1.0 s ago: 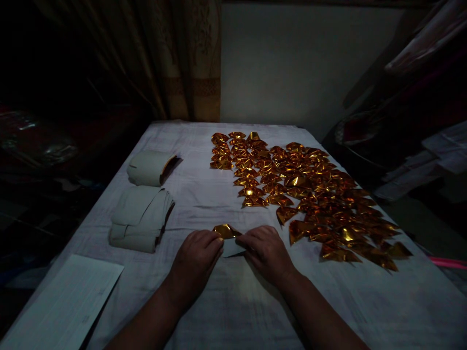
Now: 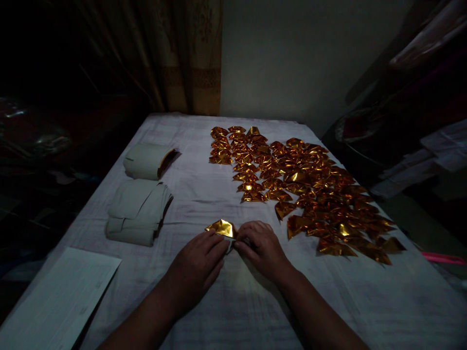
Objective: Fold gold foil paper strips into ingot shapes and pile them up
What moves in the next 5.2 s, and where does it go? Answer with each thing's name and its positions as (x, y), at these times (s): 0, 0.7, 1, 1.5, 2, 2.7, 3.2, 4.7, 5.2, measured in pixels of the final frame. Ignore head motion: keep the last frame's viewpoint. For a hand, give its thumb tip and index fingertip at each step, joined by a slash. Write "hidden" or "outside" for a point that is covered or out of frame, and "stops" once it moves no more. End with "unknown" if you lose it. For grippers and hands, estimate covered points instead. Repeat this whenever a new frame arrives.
left hand: (221, 258)/(233, 245) (221, 260)/(234, 248) (221, 260)/(236, 247) (221, 260)/(236, 248) (224, 260)/(237, 250) (221, 262)/(234, 253) (218, 267)/(231, 257) (214, 249)/(218, 243) (215, 239)/(215, 239)
right hand: (236, 241)/(238, 243) (237, 241)/(233, 239) (238, 240)/(236, 242) (237, 240)/(235, 244) (236, 240)/(238, 246) (234, 241)/(239, 242) (233, 245)/(238, 242) (230, 252)/(231, 248) (234, 245)/(232, 239)

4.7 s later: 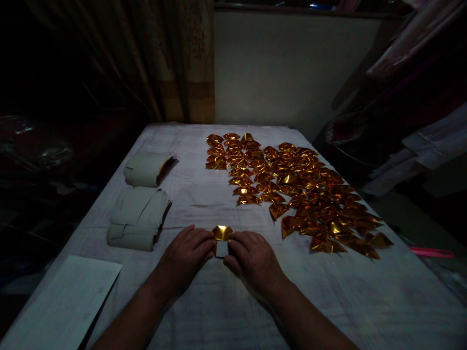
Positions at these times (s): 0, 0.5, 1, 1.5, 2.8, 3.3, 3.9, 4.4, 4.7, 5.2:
left hand: (212, 251)/(216, 245) (213, 241)/(214, 242) (213, 232)/(213, 232) (211, 230)/(210, 236) (212, 235)/(214, 233) (215, 242)/(214, 240) (226, 241)/(221, 228) (208, 240)/(206, 222) (216, 245)/(219, 234) (224, 245)/(220, 234)
right hand: (228, 254)/(228, 250) (231, 247)/(229, 241) (237, 234)/(234, 236) (219, 256)/(217, 230) (232, 240)/(227, 228) (239, 237)/(239, 235) (229, 268)/(229, 239) (229, 268)/(230, 239) (230, 266)/(232, 238) (231, 266)/(233, 236)

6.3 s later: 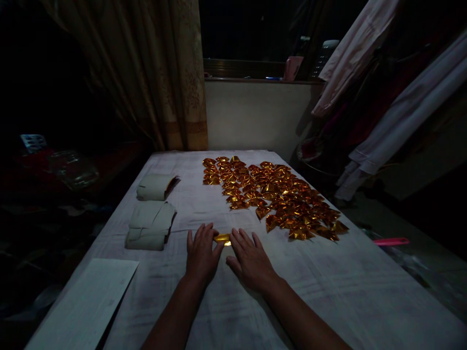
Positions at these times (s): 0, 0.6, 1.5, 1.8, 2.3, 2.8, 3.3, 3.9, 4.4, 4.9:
gold foil paper ingot: (223, 239) (224, 239) (219, 231) (220, 230) (221, 230) (221, 232) (221, 232) (220, 233) (222, 233) (240, 214)
left hand: (217, 243)/(218, 236) (217, 243)/(216, 239) (210, 231)/(211, 228) (214, 234)/(213, 227) (211, 234)/(210, 228) (210, 234)/(210, 232) stops
right hand: (227, 257)/(228, 236) (235, 245)/(234, 232) (230, 231)/(225, 227) (231, 233)/(227, 226) (235, 231)/(227, 227) (233, 231)/(228, 229) (232, 231)/(227, 231) (231, 233)/(227, 233) (233, 232)/(228, 233) (253, 213)/(250, 213)

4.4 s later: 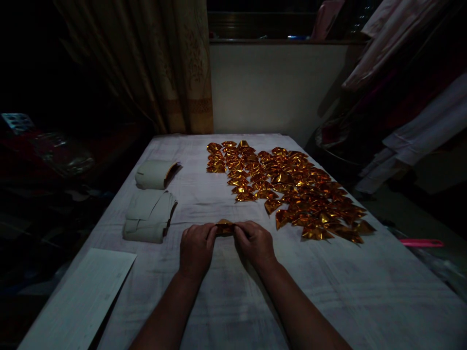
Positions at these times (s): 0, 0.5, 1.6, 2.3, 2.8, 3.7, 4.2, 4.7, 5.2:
gold foil paper ingot: (225, 227) (246, 208) stops
gold foil sheet with pale backing: (143, 204) (143, 204) (143, 204) (149, 204) (148, 207) (161, 211) (224, 238) (226, 246) (224, 242)
left hand: (214, 228)/(215, 228) (214, 228)/(215, 227) (185, 216)/(187, 212) (156, 222)/(149, 215) (158, 226)/(156, 224) (157, 215)/(160, 213) (222, 262)/(223, 252) (217, 245)/(217, 231) (217, 236)/(215, 234)
right hand: (237, 227)/(231, 227) (261, 206)/(257, 206) (245, 233)/(238, 232) (245, 234)/(238, 232) (245, 234)/(237, 233) (244, 234)/(238, 233) (237, 260)/(226, 244) (235, 242)/(229, 241) (233, 234)/(230, 228)

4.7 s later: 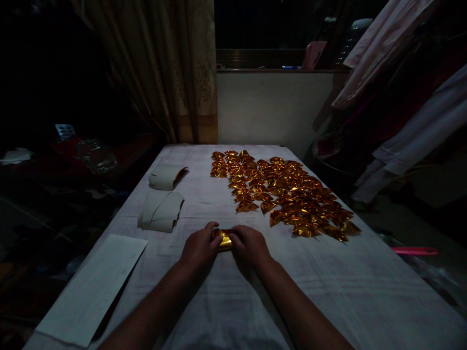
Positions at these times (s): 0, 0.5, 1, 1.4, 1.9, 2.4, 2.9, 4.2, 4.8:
gold foil sheet with pale backing: (225, 239) (224, 234) stops
left hand: (217, 237)/(217, 225) (218, 230)/(216, 228) (221, 229)/(220, 227) (218, 222)/(216, 218) (218, 224)/(218, 218) (217, 228)/(223, 227) (222, 240)/(223, 228) (222, 244)/(222, 227) (218, 247)/(220, 240)
right hand: (233, 235)/(228, 235) (232, 229)/(229, 224) (234, 229)/(231, 224) (233, 226)/(233, 229) (232, 222)/(233, 228) (233, 224)/(234, 224) (230, 241)/(232, 233) (234, 244)/(233, 233) (235, 242)/(233, 234)

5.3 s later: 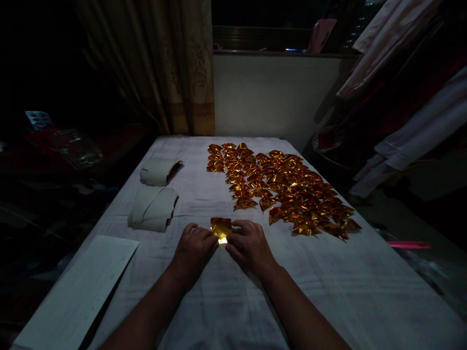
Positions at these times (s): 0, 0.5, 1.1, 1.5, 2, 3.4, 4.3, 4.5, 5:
left hand: (217, 241)/(218, 242) (219, 239)/(219, 240) (217, 237)/(216, 240) (213, 232)/(212, 237) (213, 233)/(209, 237) (214, 231)/(210, 236) (213, 230)/(210, 230) (211, 230)/(209, 229) (219, 229)/(213, 226)
right hand: (229, 245)/(228, 241) (227, 243)/(225, 237) (223, 242)/(225, 234) (229, 232)/(230, 235) (229, 230)/(234, 234) (231, 229)/(232, 234) (223, 228)/(228, 227) (225, 227)/(228, 227) (229, 228)/(230, 228)

